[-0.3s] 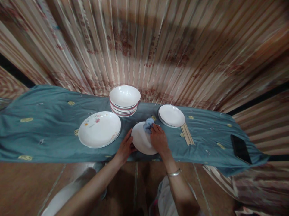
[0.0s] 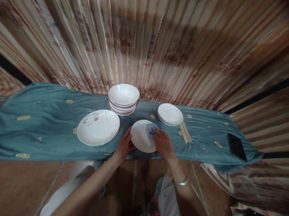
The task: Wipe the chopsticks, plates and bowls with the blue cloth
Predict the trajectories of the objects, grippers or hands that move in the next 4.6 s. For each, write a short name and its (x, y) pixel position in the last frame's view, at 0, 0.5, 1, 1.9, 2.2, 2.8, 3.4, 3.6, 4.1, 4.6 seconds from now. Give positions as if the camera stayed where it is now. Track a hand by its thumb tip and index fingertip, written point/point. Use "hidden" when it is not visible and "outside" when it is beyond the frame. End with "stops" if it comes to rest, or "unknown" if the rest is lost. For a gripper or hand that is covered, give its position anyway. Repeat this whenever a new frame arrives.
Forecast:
blue cloth: (152, 131) (146, 144) (131, 139) (141, 128) (148, 128) (157, 136) (149, 156) (143, 155) (136, 133) (148, 128)
right hand: (155, 139)/(152, 137) (150, 150)/(146, 151) (135, 148)/(128, 139) (143, 124)/(140, 119) (151, 126)/(150, 121) (160, 137)/(158, 133) (148, 147)/(145, 144) (142, 147)/(138, 143) (137, 135)/(133, 132) (148, 133)/(147, 127)

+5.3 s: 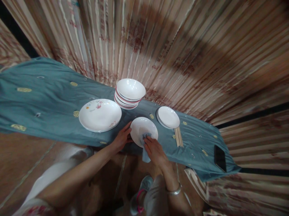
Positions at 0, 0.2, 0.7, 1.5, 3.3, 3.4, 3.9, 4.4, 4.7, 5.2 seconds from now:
blue cloth: (146, 146) (142, 146) (132, 135) (141, 123) (132, 134) (133, 131) (142, 128) (149, 137) (144, 148) (149, 135)
right hand: (145, 144)/(142, 140) (141, 147)/(137, 142) (131, 138)/(128, 131) (142, 126)/(143, 118) (133, 133)/(131, 124) (133, 131)/(133, 123) (140, 131)/(143, 123) (149, 141)/(148, 137) (147, 145)/(145, 146) (152, 134)/(151, 128)

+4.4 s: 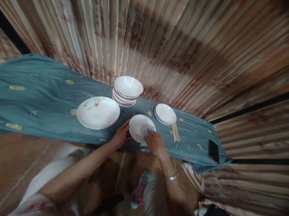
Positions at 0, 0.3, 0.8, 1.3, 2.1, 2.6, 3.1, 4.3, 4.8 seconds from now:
blue cloth: (148, 134) (142, 144) (147, 131) (135, 134) (134, 117) (147, 121) (148, 133) (145, 127) (147, 135)
right hand: (147, 137)/(146, 133) (145, 141)/(143, 142) (150, 130)/(149, 125) (136, 140)/(134, 132) (134, 124)/(133, 116) (148, 129)/(145, 121) (147, 139)/(144, 136) (144, 132)/(143, 126) (147, 140)/(143, 138)

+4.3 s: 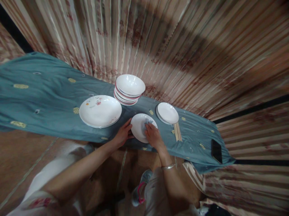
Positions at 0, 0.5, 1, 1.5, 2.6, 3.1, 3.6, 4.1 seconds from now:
small white plate: (144, 128) (144, 128) (144, 128) (145, 127) (144, 128) (144, 128) (144, 128) (152, 127)
blue cloth: (146, 126) (148, 134) (137, 138) (131, 126) (153, 129) (146, 141) (159, 138) (173, 131)
left hand: (134, 124)/(132, 118) (134, 124)/(133, 118) (133, 124)/(132, 118) (129, 121)/(134, 120) (135, 126)/(134, 118) (135, 126)/(136, 120) (139, 143)/(143, 138) (148, 136)/(150, 135)
right hand: (146, 131)/(145, 125) (148, 139)/(145, 137) (139, 142)/(134, 136) (132, 130)/(129, 122) (152, 135)/(149, 130) (146, 141)/(144, 145) (160, 135)/(156, 137) (180, 129)/(174, 129)

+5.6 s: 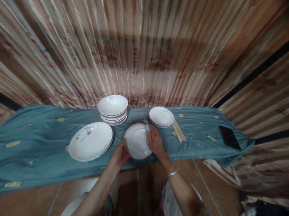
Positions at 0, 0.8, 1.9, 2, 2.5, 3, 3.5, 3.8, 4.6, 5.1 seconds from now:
blue cloth: (148, 130) (144, 144) (140, 137) (141, 137) (145, 146) (132, 147) (124, 138) (131, 132) (151, 137) (149, 149)
left hand: (128, 139)/(129, 139) (129, 141)/(129, 139) (130, 143)/(129, 142) (130, 143)/(129, 142) (130, 143)/(130, 142) (125, 141)/(129, 139) (122, 140)/(129, 134) stops
right hand: (148, 133)/(148, 125) (145, 150)/(144, 139) (141, 141)/(139, 133) (142, 142)/(140, 134) (144, 153)/(143, 141) (134, 156)/(127, 148) (125, 140)/(123, 138) (131, 132)/(130, 130) (150, 139)/(151, 132) (146, 153)/(152, 142)

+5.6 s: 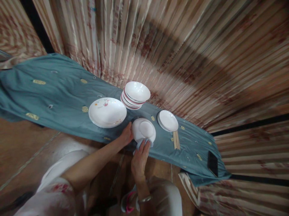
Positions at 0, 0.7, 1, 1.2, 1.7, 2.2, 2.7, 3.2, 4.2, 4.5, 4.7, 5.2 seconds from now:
blue cloth: (143, 143) (135, 128) (134, 126) (135, 124) (145, 123) (151, 130) (141, 135) (133, 125) (151, 127) (154, 134) (151, 140) (143, 147)
right hand: (138, 150)/(144, 140) (135, 140)/(131, 131) (135, 133)/(132, 125) (137, 127)/(135, 121) (145, 125)/(147, 119) (149, 134)/(152, 127) (139, 142)/(140, 132) (132, 127)/(130, 125) (154, 124)/(151, 124) (156, 133)/(156, 131) (152, 140)/(155, 136) (141, 152)/(147, 142)

